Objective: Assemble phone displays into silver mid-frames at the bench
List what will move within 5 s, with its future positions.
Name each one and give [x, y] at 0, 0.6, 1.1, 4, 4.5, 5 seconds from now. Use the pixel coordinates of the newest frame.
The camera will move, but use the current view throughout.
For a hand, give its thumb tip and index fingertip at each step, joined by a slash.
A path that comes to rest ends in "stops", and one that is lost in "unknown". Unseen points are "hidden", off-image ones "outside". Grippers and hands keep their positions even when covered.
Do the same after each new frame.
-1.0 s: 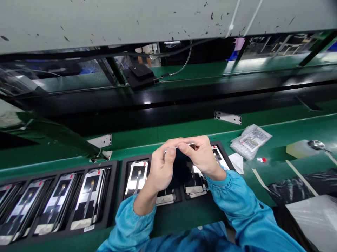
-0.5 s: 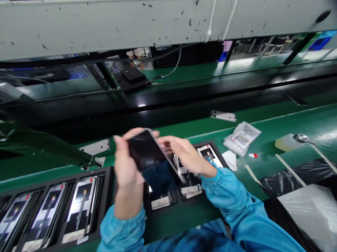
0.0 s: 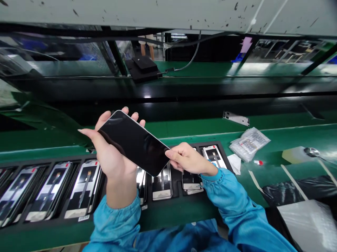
assembled black-screen phone: [134, 143] [133, 145] [134, 149] [256, 123] stops
silver phone mid-frame: [236, 118] [236, 118] [236, 118] [260, 112] hidden hidden
left hand: [70, 123]/[109, 115] [59, 136]/[100, 120] [67, 135]/[101, 123] [262, 112]/[257, 103] unknown
right hand: [161, 153]/[177, 170] [144, 188]/[162, 193] [154, 172]/[169, 193] [242, 125]/[261, 130] [210, 140]/[214, 146] [206, 164]/[211, 159]

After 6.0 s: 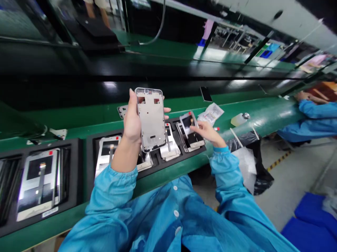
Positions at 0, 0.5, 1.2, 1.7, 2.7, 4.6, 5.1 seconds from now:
silver phone mid-frame: [151, 119] [174, 128] [196, 126] [201, 131] [183, 124] [96, 116] [94, 112]
phone display panel: [192, 130] [196, 111] [199, 106] [208, 113] [184, 99] hidden [156, 103]
left hand: [122, 80]/[158, 95] [161, 88]/[192, 100] [189, 136]/[200, 112] [199, 146]/[205, 115] [176, 115]/[186, 101] [10, 102]/[82, 75] [6, 87]/[61, 69]
right hand: [185, 124]/[193, 130] [202, 112]/[197, 120] [209, 117]/[205, 105] [218, 107]/[210, 113] [214, 125]/[217, 128] unknown

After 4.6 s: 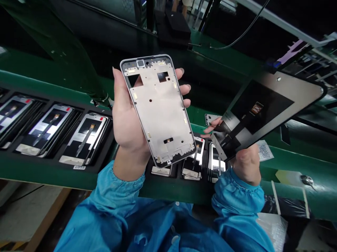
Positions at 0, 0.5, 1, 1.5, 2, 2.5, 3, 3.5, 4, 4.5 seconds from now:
silver phone mid-frame: [159, 110] [162, 106] [175, 105] [187, 118] [184, 126] [188, 129] [213, 155] [212, 151] [166, 112] [159, 109]
phone display panel: hidden [227, 125] [203, 124] [197, 112] [191, 118] [190, 127] [213, 155] [212, 151] [166, 112] [159, 108]
left hand: [109, 71]/[172, 66] [115, 59]/[162, 55] [144, 68]/[171, 50] [184, 115]/[181, 78] [200, 137]/[203, 94] [179, 87]/[200, 93] [225, 116]/[234, 125] [233, 120]/[227, 128] [122, 53]/[154, 66] [91, 62]/[144, 64]

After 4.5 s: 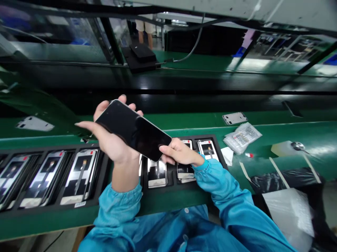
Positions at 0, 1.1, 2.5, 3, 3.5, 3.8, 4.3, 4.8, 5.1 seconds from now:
silver phone mid-frame: [134, 131] [218, 106] [242, 110] stops
phone display panel: [134, 130] [218, 105] [242, 110] stops
silver phone mid-frame: [235, 118] [235, 118] [235, 95] [174, 143] [194, 151] [208, 157] [206, 152] [195, 161] [191, 167]
phone display panel: [209, 151] [209, 151] [208, 149] [213, 149] [223, 138] [238, 140] [236, 138] [229, 132] [225, 135]
left hand: [62, 120]/[105, 105] [208, 86]/[205, 88] [237, 97]/[231, 80] [161, 107]/[189, 120] unknown
right hand: [152, 153]/[166, 167] [195, 150]/[206, 143] [195, 150]/[206, 144] [206, 137]/[206, 143] [230, 135]/[224, 128] [236, 133]/[225, 134] [256, 148]/[251, 153] [245, 145]/[252, 154] [246, 146]/[254, 155]

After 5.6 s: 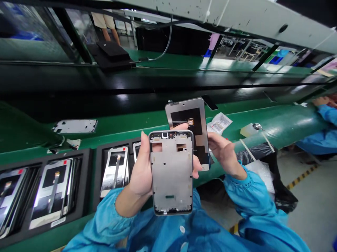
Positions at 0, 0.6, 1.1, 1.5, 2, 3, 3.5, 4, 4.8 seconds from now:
silver phone mid-frame: [172, 172] [142, 146] [147, 137] [150, 139] [154, 144] [159, 141] [190, 161] [185, 163] [148, 142]
phone display panel: [189, 133] [201, 135] [177, 147] [173, 152] [173, 136] [162, 138] [190, 161] [185, 163] [148, 142]
left hand: [148, 125]/[191, 123] [89, 113]/[138, 105] [105, 111]/[131, 96] [120, 122]/[141, 106] [143, 135]/[144, 115] [142, 131]/[155, 115] [170, 141]/[183, 139] [178, 144]/[185, 137] [108, 110]/[135, 110]
right hand: [224, 144]/[198, 140] [212, 138]/[189, 139] [189, 175]/[182, 142] [182, 176]/[174, 143] [176, 170]/[173, 131] [162, 162]/[160, 136] [201, 137]/[175, 145] unknown

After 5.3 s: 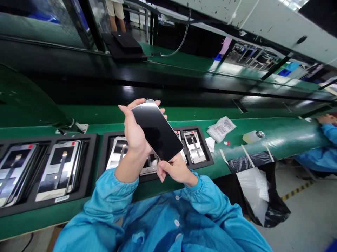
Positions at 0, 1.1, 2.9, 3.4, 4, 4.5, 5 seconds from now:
silver phone mid-frame: [157, 131] [178, 157] [202, 106] stops
phone display panel: [157, 131] [178, 157] [202, 106] stops
silver phone mid-frame: [105, 111] [105, 111] [154, 108] [184, 142] [205, 142] [209, 139] [195, 136]
phone display panel: [194, 146] hidden [192, 144] [198, 129] [202, 113] [213, 123] [192, 112]
left hand: [120, 95]/[144, 102] [189, 124]/[193, 134] [125, 81]/[156, 84] [174, 110]/[195, 120] [191, 137]/[198, 119] [195, 148]/[206, 126] [185, 127]/[185, 117]
right hand: [158, 161]/[162, 178] [197, 133]/[190, 147] [186, 147]/[197, 143] [202, 126]/[197, 132] [220, 117]/[210, 107] [225, 122]/[213, 126] [225, 135]/[228, 141]

